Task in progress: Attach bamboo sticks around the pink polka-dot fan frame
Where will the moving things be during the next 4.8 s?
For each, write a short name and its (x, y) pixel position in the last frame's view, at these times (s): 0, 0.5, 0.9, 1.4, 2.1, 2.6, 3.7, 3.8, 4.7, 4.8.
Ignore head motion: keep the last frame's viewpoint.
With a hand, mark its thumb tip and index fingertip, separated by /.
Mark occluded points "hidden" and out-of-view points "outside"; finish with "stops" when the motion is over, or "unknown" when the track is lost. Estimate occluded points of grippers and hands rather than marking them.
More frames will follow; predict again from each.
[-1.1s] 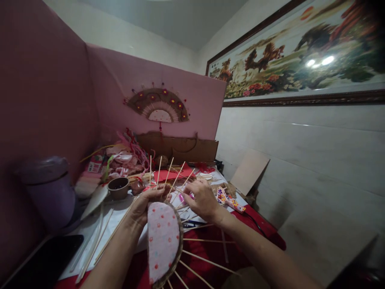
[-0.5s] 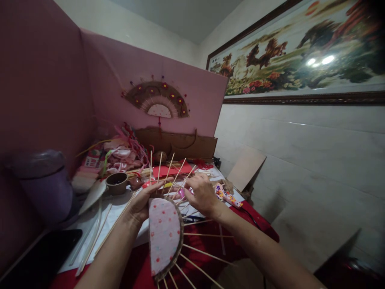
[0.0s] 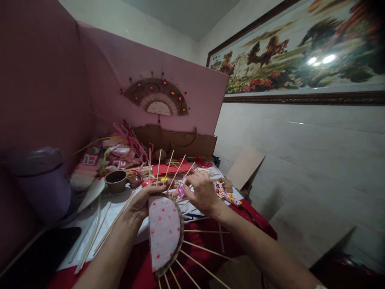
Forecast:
floral patterned hot glue gun: (223, 192) (223, 192) (223, 192) (223, 192) (223, 192) (223, 191) (226, 190) (226, 191) (241, 177) (240, 175)
right hand: (185, 185)/(187, 188) (185, 186)/(187, 189) (185, 185)/(186, 188) (184, 181)/(185, 183) (234, 184)/(237, 191) (224, 198)/(226, 188) (228, 195)/(228, 190) (228, 196)/(227, 191) (238, 181)/(235, 182) (236, 182)/(233, 183)

